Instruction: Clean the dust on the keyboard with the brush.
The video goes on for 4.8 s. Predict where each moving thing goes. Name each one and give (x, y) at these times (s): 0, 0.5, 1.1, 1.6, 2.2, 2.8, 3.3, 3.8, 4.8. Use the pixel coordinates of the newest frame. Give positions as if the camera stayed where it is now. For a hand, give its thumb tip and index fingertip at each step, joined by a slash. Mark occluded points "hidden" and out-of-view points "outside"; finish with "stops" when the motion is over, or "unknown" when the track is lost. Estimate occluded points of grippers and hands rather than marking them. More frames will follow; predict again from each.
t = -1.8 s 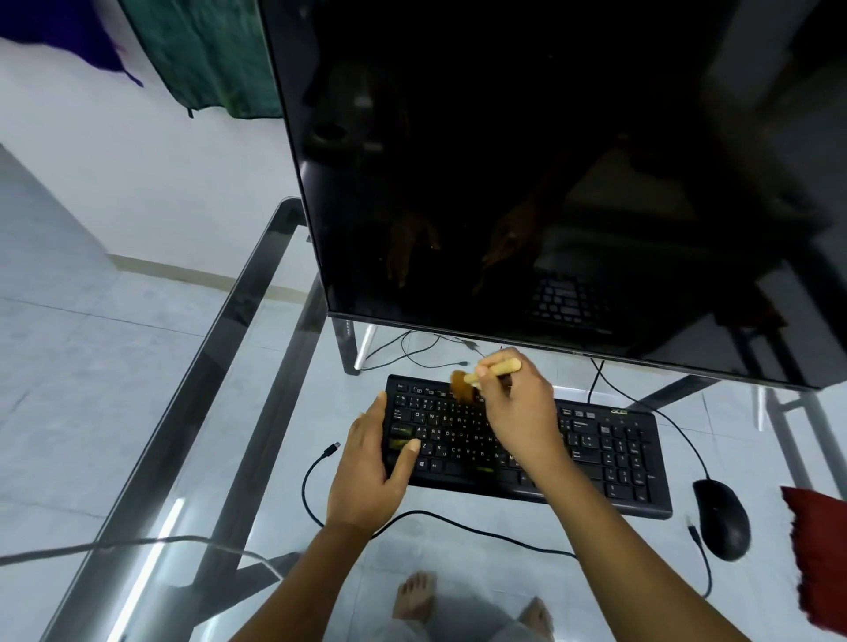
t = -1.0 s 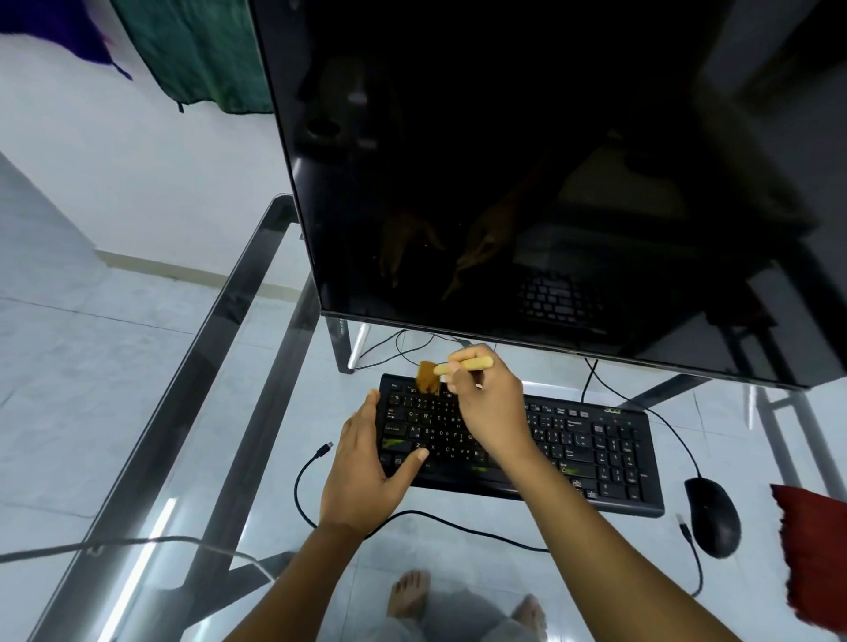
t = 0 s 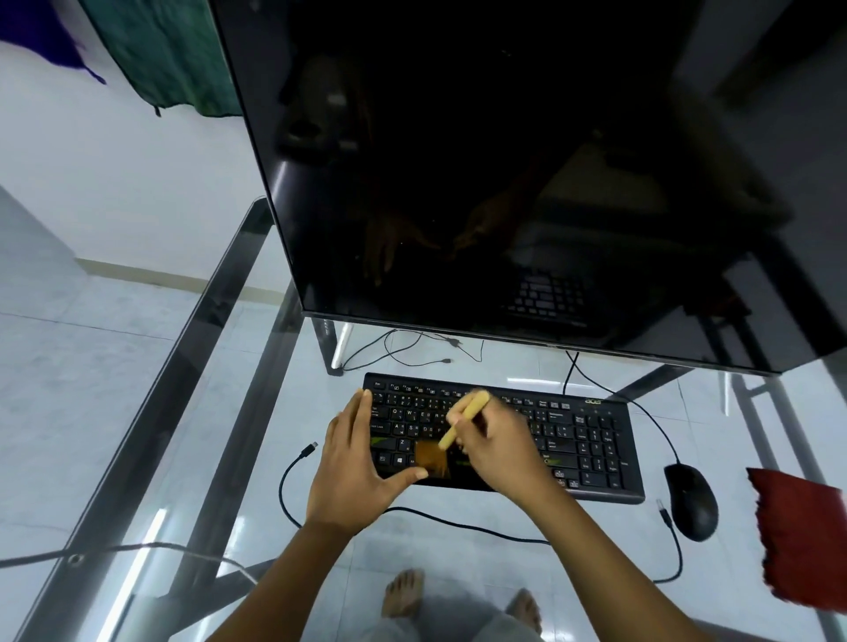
small yellow-handled brush: (453, 433) (415, 390) (455, 449) (508, 405) (538, 456) (582, 410) (632, 427) (635, 473) (740, 501)
left hand: (426, 468)/(365, 389) (427, 467)/(367, 390) (425, 469)/(366, 390) (494, 462)/(456, 383) (501, 480)/(462, 404) (509, 477)/(474, 409) (559, 478)/(534, 402) (588, 492)/(550, 407) (771, 495)/(746, 429)
right hand: (453, 413)/(451, 419) (419, 383)/(410, 384) (460, 428)/(455, 436) (515, 388)/(508, 397) (547, 439)/(539, 446) (580, 401)/(569, 407) (638, 417)/(630, 423) (644, 464)/(637, 467) (736, 527)/(756, 517)

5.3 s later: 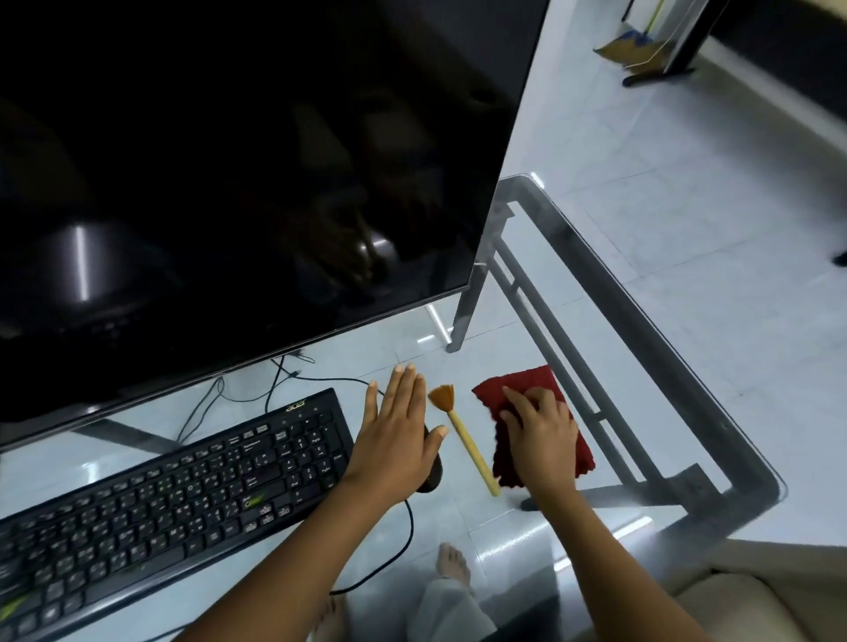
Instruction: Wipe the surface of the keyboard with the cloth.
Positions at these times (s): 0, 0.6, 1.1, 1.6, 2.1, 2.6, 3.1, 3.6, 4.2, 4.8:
dark red cloth: (527, 413) (270, 454) (275, 484) (260, 500) (287, 455) (283, 461) (298, 450) (283, 508) (274, 526) (235, 482)
left hand: (445, 421)/(419, 369) (234, 535)/(178, 444) (210, 560)/(163, 456) stops
right hand: (510, 412)/(514, 393) (266, 470)/(294, 465) (254, 491)/(258, 488) (224, 478)/(254, 459) (271, 418)/(268, 400) (265, 429)/(268, 403) (285, 436)/(290, 406) (268, 487)/(249, 456) (261, 521)/(245, 486) (225, 482)/(216, 450)

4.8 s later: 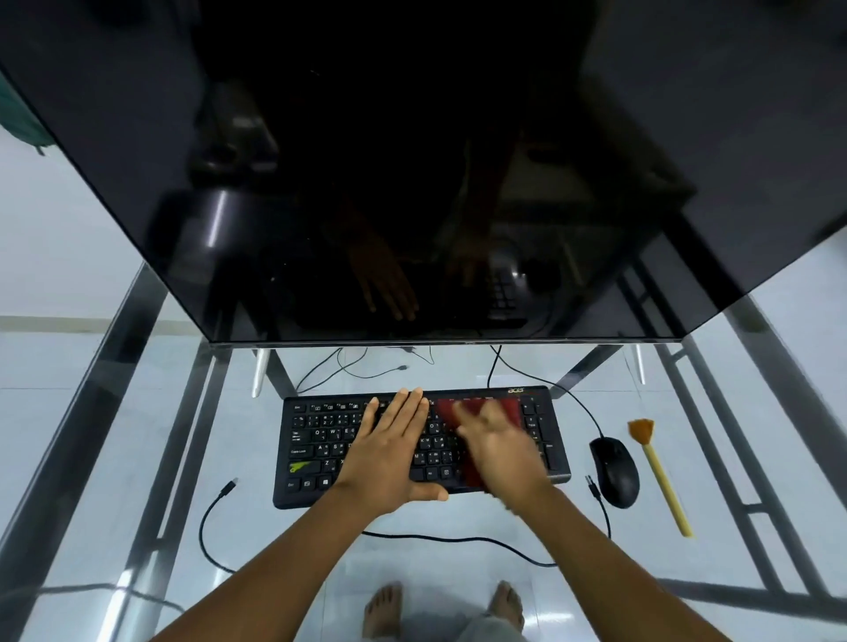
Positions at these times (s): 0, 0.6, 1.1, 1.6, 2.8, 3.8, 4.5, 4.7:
dark red cloth: (466, 434) (519, 441) (440, 480) (441, 448) (397, 484) (476, 444) (358, 435) (340, 456)
left hand: (452, 489)/(424, 393) (450, 489)/(422, 393) (371, 493)/(340, 383) (371, 490)/(341, 382) (369, 493)/(341, 382) (333, 491)/(281, 391) (323, 501)/(281, 398) (323, 501)/(281, 397)
right hand: (465, 430)/(458, 402) (531, 407)/(534, 383) (425, 486)/(403, 469) (434, 410)/(427, 397) (385, 493)/(365, 480) (474, 401)/(477, 384) (346, 418)/(335, 398) (328, 438)/(309, 425)

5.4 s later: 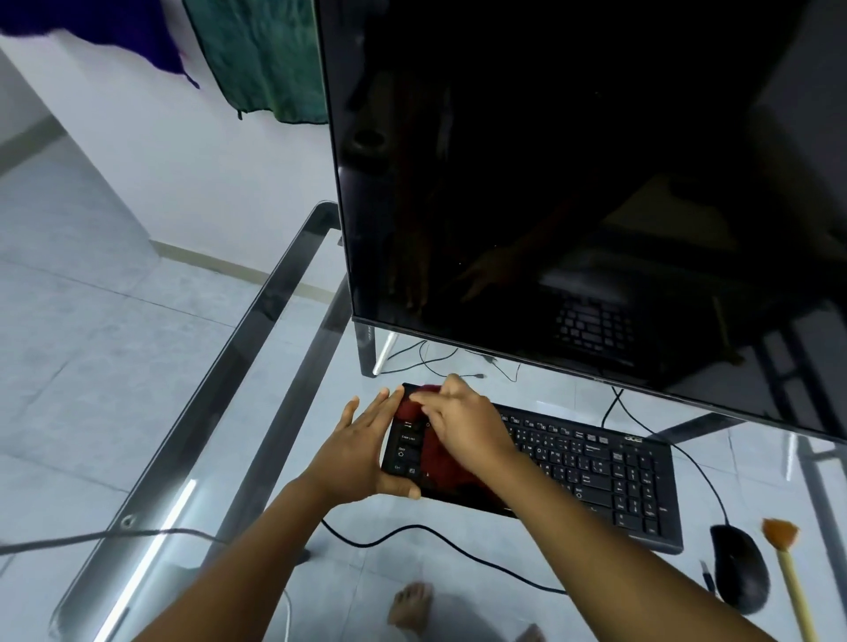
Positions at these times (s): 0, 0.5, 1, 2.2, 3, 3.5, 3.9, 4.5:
dark red cloth: (437, 447) (430, 475) (433, 431) (420, 461) (531, 488) (469, 439) (434, 439) (452, 446)
left hand: (427, 493)/(403, 383) (425, 492)/(399, 384) (427, 493)/(398, 383) (394, 416)/(411, 392) (411, 430)/(409, 388) (430, 490)/(403, 380) stops
right hand: (423, 406)/(408, 394) (407, 444)/(389, 432) (423, 393)/(417, 376) (405, 480)/(386, 479) (524, 483)/(500, 465) (471, 397)/(466, 379) (433, 402)/(427, 378) (454, 402)/(451, 381)

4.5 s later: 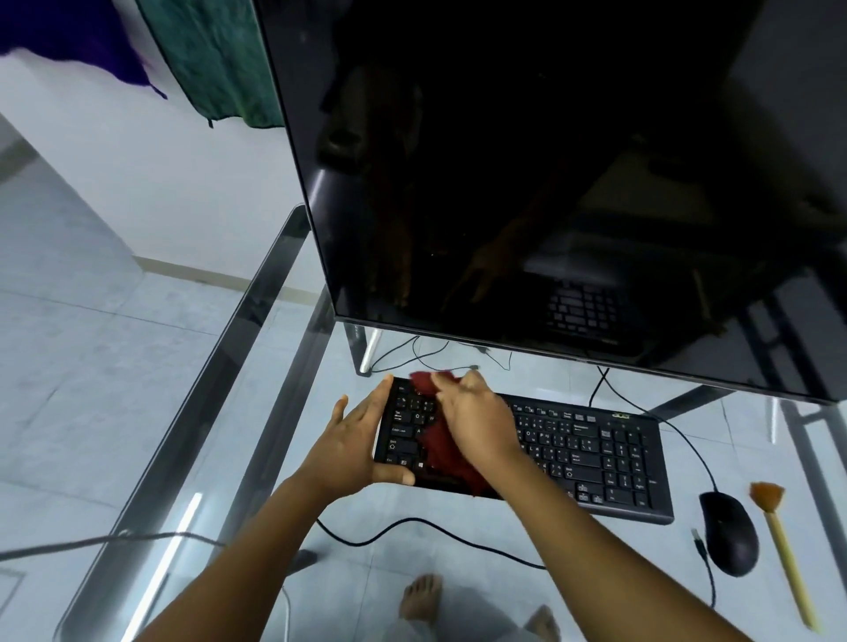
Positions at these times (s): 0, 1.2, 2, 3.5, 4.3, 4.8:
dark red cloth: (442, 437) (429, 476) (489, 480) (514, 475) (607, 467) (624, 467)
left hand: (422, 480)/(388, 374) (419, 484)/(389, 374) (422, 482)/(389, 374) (487, 435)/(488, 400) (529, 447)/(520, 401) (533, 448)/(524, 406)
right hand: (440, 393)/(437, 373) (400, 458)/(392, 442) (481, 453)/(472, 437) (505, 445)/(492, 415) (625, 425)/(616, 405) (632, 431)/(627, 412)

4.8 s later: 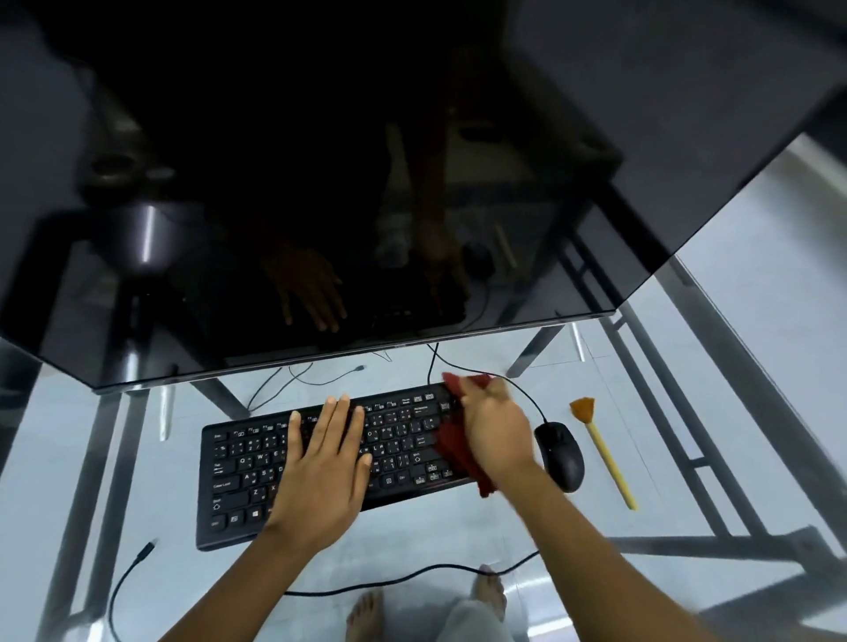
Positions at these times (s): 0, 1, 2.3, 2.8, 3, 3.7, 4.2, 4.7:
dark red cloth: (461, 434) (471, 448) (480, 427) (445, 439) (450, 432) (439, 445) (455, 438) (450, 489)
left hand: (367, 453)/(355, 410) (389, 452)/(371, 407) stops
right hand: (458, 398)/(453, 380) (470, 410)/(467, 393) (489, 387)/(480, 378) (446, 401)/(430, 384) (455, 394)/(444, 373) (448, 403)/(429, 385) (469, 396)/(461, 380) (449, 458)/(434, 432)

